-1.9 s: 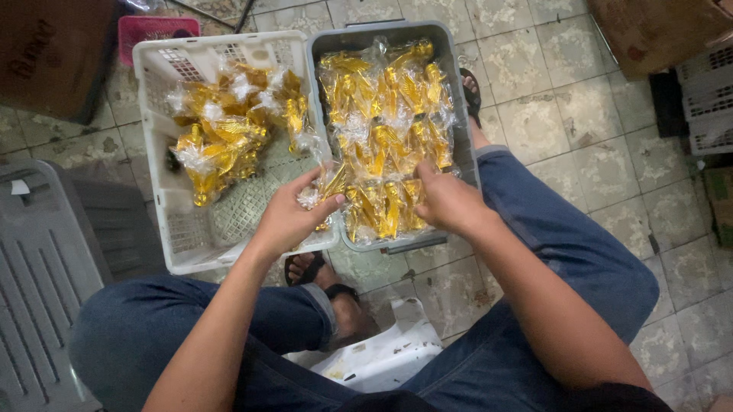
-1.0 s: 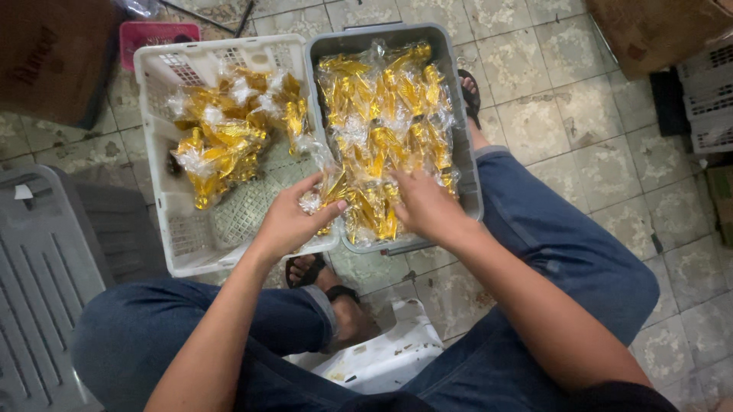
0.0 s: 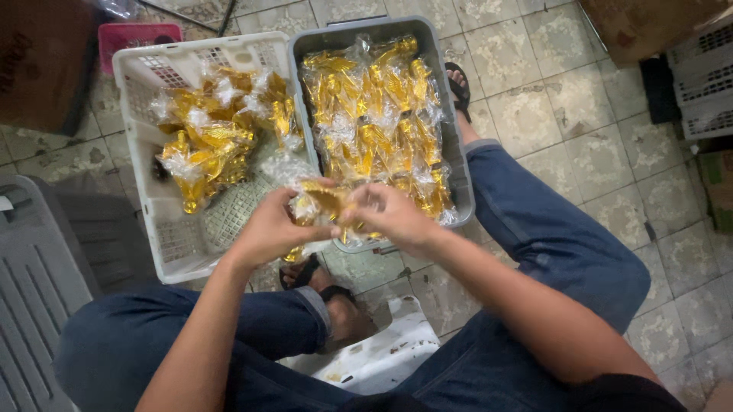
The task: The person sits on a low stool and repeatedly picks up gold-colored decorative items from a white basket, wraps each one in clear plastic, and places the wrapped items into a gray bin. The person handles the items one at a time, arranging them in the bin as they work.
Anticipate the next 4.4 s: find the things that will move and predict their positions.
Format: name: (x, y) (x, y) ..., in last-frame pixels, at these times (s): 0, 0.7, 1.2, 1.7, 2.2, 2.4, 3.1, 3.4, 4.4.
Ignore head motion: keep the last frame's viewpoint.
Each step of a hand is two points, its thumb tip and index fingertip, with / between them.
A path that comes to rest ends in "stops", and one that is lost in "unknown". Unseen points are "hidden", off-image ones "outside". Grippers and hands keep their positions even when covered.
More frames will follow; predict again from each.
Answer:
plastic-wrapped gold figurine: (324, 199) (442, 110) (418, 198) (418, 195) (413, 195) stops
left hand: (336, 233)/(334, 182) (322, 213)/(319, 175) (327, 218)/(325, 183) stops
right hand: (341, 218)/(346, 207) (466, 111)/(485, 107) (417, 189)/(433, 163) (414, 197)/(425, 170) (414, 210)/(432, 171) (410, 211)/(429, 170) (424, 220)/(427, 180) (416, 235)/(425, 182) (413, 229)/(419, 178)

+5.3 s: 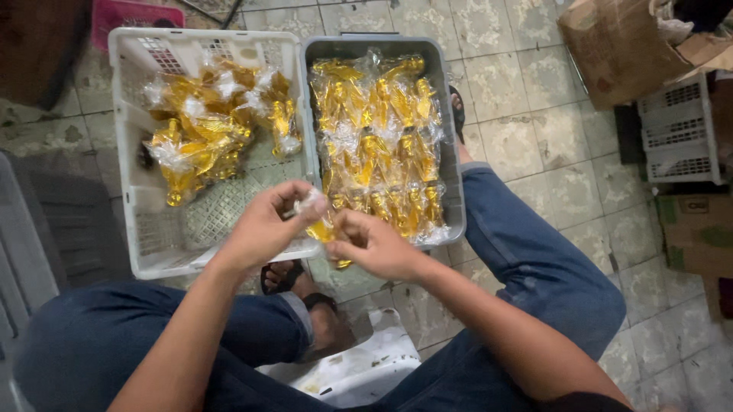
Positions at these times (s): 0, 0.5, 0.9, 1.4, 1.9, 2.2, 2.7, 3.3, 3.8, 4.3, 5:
plastic-wrapped gold figurine: (323, 228) (409, 174) (445, 182) (444, 207) (440, 210) (437, 210) (436, 209) (432, 210) (436, 211) (429, 212) (435, 208)
left hand: (325, 207)/(321, 199) (278, 164)/(289, 166) (287, 172)/(292, 164) (287, 175)/(293, 164) (288, 175)/(292, 163) (289, 176)/(294, 164) (291, 176)/(294, 164) (289, 177)/(294, 165) (292, 177)/(295, 166) (290, 177)/(294, 166) (263, 191)/(270, 187)
right hand: (325, 246)/(330, 237) (420, 189)/(427, 192) (445, 195)/(461, 188) (430, 222)/(449, 197) (434, 220)/(445, 186) (447, 230)/(428, 184) (437, 221)/(427, 192) (438, 217)/(429, 193) (436, 211)/(431, 180) (415, 214)/(409, 190) (429, 214)/(419, 166)

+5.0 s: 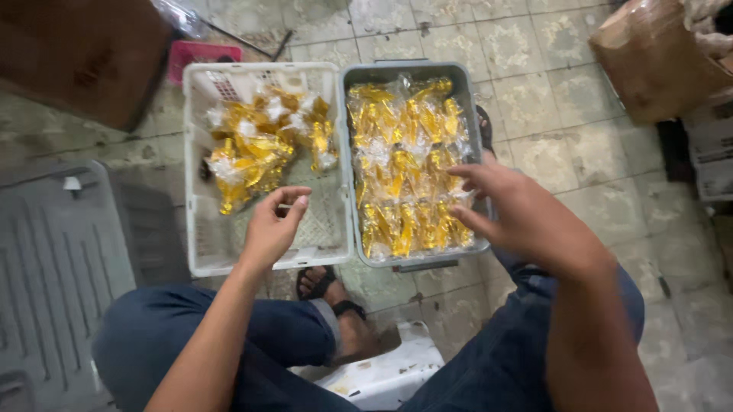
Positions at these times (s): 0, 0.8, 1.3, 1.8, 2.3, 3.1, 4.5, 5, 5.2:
bunch of wrapped gold figurines: (323, 147) (319, 140) (318, 146) (292, 241) (281, 258) (285, 294) (310, 273) (320, 266) (323, 266)
left hand: (304, 198)/(310, 195) (332, 154)/(311, 159) (308, 148)/(308, 164) (290, 239)/(299, 226) (300, 269)/(277, 222) (302, 274)/(308, 232) (312, 287)/(308, 246) (316, 278)/(319, 253) (312, 280)/(321, 256)
right hand: (452, 215)/(444, 173) (443, 249)/(432, 204) (422, 250)/(411, 211) (323, 261)/(289, 203) (314, 271)/(301, 251) (318, 255)/(298, 245) (309, 290)/(308, 255) (343, 272)/(345, 269) (353, 274)/(360, 275)

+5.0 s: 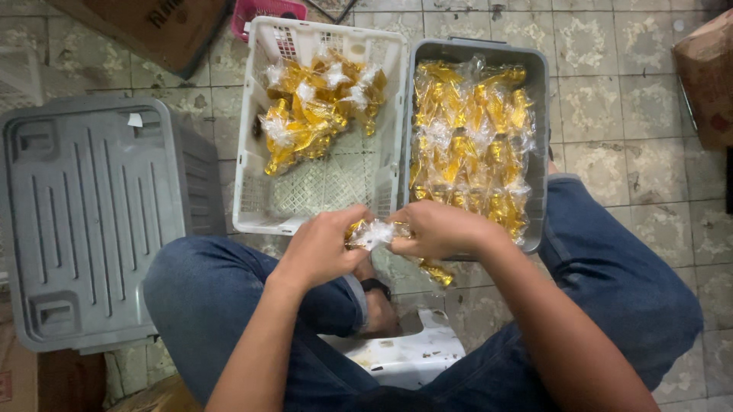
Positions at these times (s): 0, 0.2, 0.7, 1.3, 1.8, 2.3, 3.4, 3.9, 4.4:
bunch of wrapped gold figurines: (376, 240) (380, 240) (350, 243) (330, 217) (309, 207) (340, 221) (303, 192) (294, 186) (302, 188)
plastic-wrapped gold figurine: hidden hidden (455, 258) (400, 239) (413, 236) (408, 218) (378, 293) (399, 210) (458, 145)
left hand: (365, 251)/(370, 227) (362, 253)/(372, 230) (349, 243)/(365, 226) (350, 213)/(336, 188) (325, 193)/(308, 183) (354, 196)/(345, 190) (319, 204)/(308, 177) (315, 201)/(301, 181) (320, 200)/(309, 179)
right hand: (394, 249)/(393, 248) (405, 254)/(408, 255) (430, 256)/(432, 257) (371, 241)/(368, 196) (380, 231)/(388, 230) (375, 205)/(389, 210) (364, 307)/(358, 276) (379, 228)/(392, 201) (448, 158)/(470, 130)

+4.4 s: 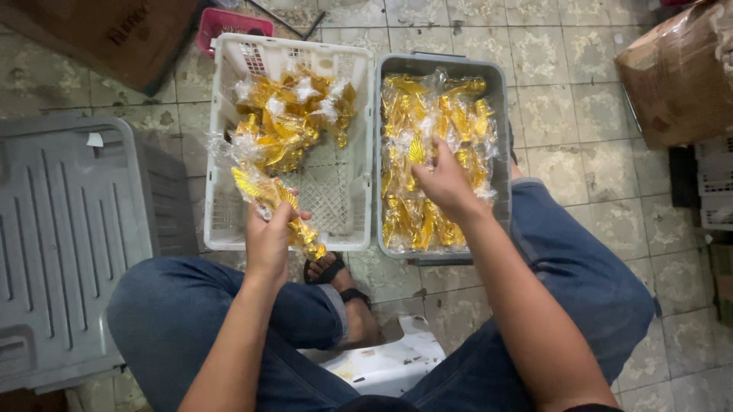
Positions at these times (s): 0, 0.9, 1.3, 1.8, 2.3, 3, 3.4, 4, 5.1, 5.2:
plastic-wrapped gold figurine: (424, 154) (403, 164) (400, 165) (399, 164) (398, 164) (394, 162) (396, 162) (398, 163) (403, 144) (397, 148)
right hand: (414, 167)/(434, 139) (392, 183)/(389, 156) (397, 181)/(391, 166) (395, 179)/(389, 155) (393, 177)/(388, 161) (393, 179)/(386, 168) (391, 184)/(389, 166) (393, 178)/(391, 155) (402, 156)/(406, 134) (401, 163)/(397, 140)

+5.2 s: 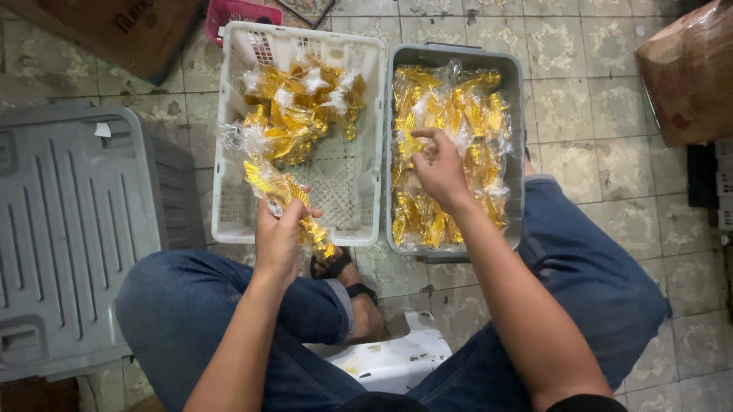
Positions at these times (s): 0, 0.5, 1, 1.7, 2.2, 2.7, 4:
plastic-wrapped gold figurine: (411, 142) (413, 151) (413, 150) (435, 128) (408, 159) stops
right hand: (414, 158)/(411, 134) (401, 164)/(413, 172) (405, 169)/(412, 176) (432, 154)/(429, 130) (394, 174)/(401, 162) (404, 185)/(400, 159) (419, 152)/(424, 132)

